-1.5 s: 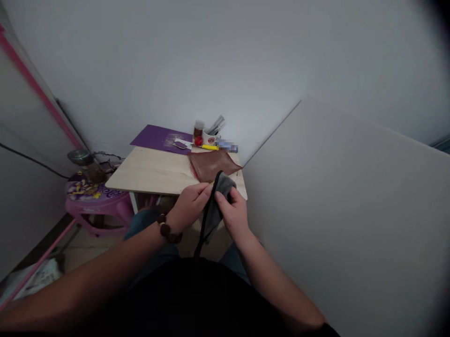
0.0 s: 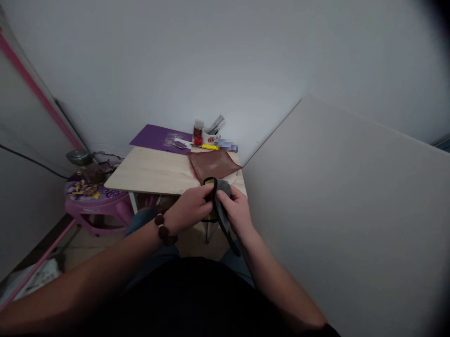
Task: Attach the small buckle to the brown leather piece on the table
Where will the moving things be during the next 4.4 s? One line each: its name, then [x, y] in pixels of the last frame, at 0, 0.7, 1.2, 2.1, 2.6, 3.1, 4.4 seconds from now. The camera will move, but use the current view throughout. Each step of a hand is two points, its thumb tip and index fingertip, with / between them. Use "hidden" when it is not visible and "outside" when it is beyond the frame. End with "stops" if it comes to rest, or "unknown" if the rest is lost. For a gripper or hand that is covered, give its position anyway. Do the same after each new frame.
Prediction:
left hand: [216, 199]/[217, 199] [219, 194]/[223, 188] [214, 196]/[214, 199] [218, 195]/[218, 200] [217, 201]/[210, 207] [217, 198]/[211, 207] [216, 196]/[215, 203]

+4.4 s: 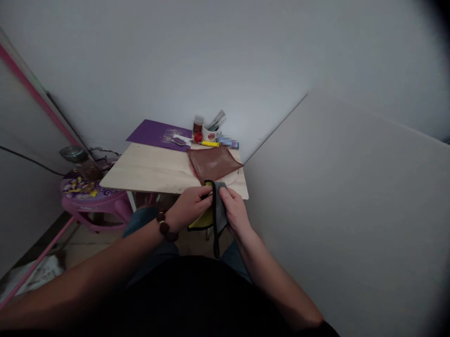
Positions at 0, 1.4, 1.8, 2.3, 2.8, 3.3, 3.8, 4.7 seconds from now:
grey and yellow polishing cloth: [217, 206] [216, 206] [216, 206] [214, 204] [218, 198] [218, 197] [217, 201] [224, 196]
left hand: [217, 196]/[215, 203] [215, 190]/[216, 191] [216, 190]/[214, 196] [215, 182]/[210, 194] [214, 175]/[212, 188] [213, 172]/[215, 173] [214, 181]/[219, 171] [214, 184]/[220, 176]
right hand: [219, 188]/[213, 193] [218, 189]/[213, 192] [218, 189]/[214, 192] [215, 189]/[212, 191] [222, 178]/[216, 181] [223, 178]/[217, 180] [216, 183]/[214, 178] [228, 176]/[223, 179]

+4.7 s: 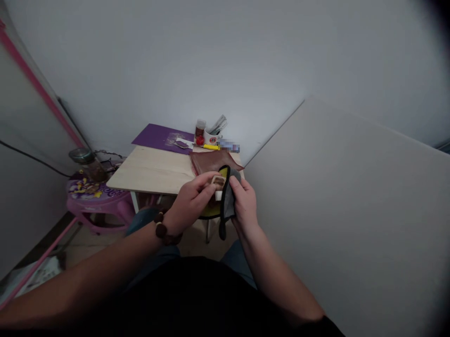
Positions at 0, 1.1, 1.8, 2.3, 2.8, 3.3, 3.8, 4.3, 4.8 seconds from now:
left hand: [217, 184]/[222, 177] [221, 184]/[222, 184] [228, 195]/[223, 203] [217, 172]/[216, 181] [223, 183]/[220, 182] [221, 183]/[222, 186] [222, 194]/[222, 199] stops
right hand: [230, 177]/[225, 180] [231, 180]/[226, 183] [225, 180]/[221, 190] [229, 180]/[221, 186] [234, 178]/[227, 183] [233, 180]/[226, 180] [220, 183]/[220, 193] [220, 185]/[219, 191] [220, 183]/[217, 189]

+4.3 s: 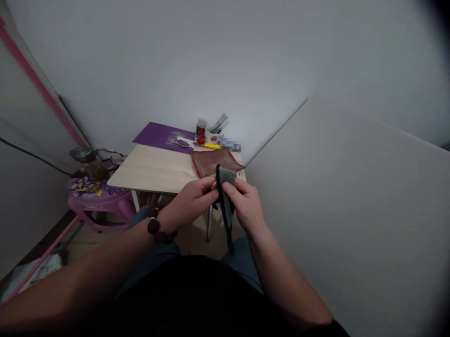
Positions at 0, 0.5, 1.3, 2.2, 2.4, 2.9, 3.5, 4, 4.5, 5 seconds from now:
left hand: [224, 192]/[225, 196] [224, 193]/[223, 198] [222, 185]/[221, 190] [221, 182]/[222, 187] [226, 187]/[225, 192] [227, 188]/[229, 191] [223, 185]/[227, 186] [221, 186]/[226, 183] [222, 186]/[227, 185] [219, 182]/[224, 183]
right hand: [222, 184]/[220, 191] [221, 183]/[218, 189] [232, 185]/[225, 194] [226, 186]/[220, 196] [225, 185]/[223, 198] [225, 185]/[222, 198] [223, 186]/[220, 198] [220, 188]/[219, 198] stops

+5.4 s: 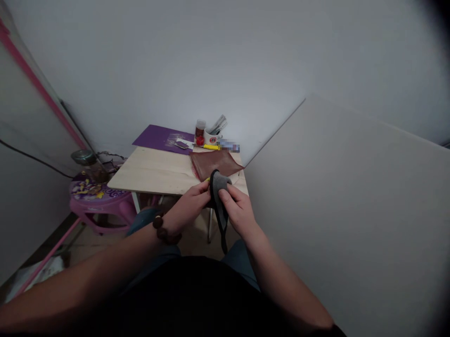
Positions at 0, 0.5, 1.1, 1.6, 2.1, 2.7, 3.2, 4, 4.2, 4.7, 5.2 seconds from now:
left hand: [222, 192]/[229, 186] [223, 192]/[229, 186] [213, 180]/[219, 183] [212, 177]/[210, 191] [218, 182]/[215, 188] [220, 186]/[216, 197] [220, 188]/[216, 197] [217, 187]/[216, 195] [217, 187]/[217, 195] [215, 180]/[214, 192] [215, 186]/[215, 191]

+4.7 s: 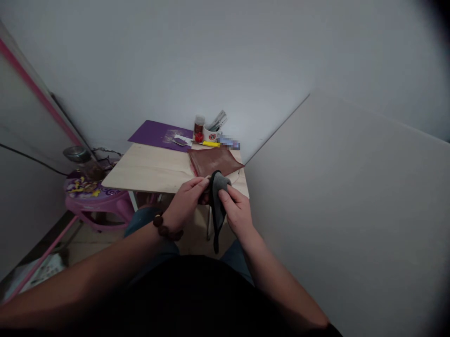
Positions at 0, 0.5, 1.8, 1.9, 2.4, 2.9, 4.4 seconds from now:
grey and yellow polishing cloth: [217, 195] [215, 195] [216, 194] [216, 194] [219, 193] [215, 191] [222, 207]
right hand: [218, 192]/[215, 199] [216, 193]/[214, 202] [218, 192]/[214, 198] [219, 191]/[215, 198] [221, 188]/[215, 193] [218, 189]/[216, 199] [230, 179]/[225, 185]

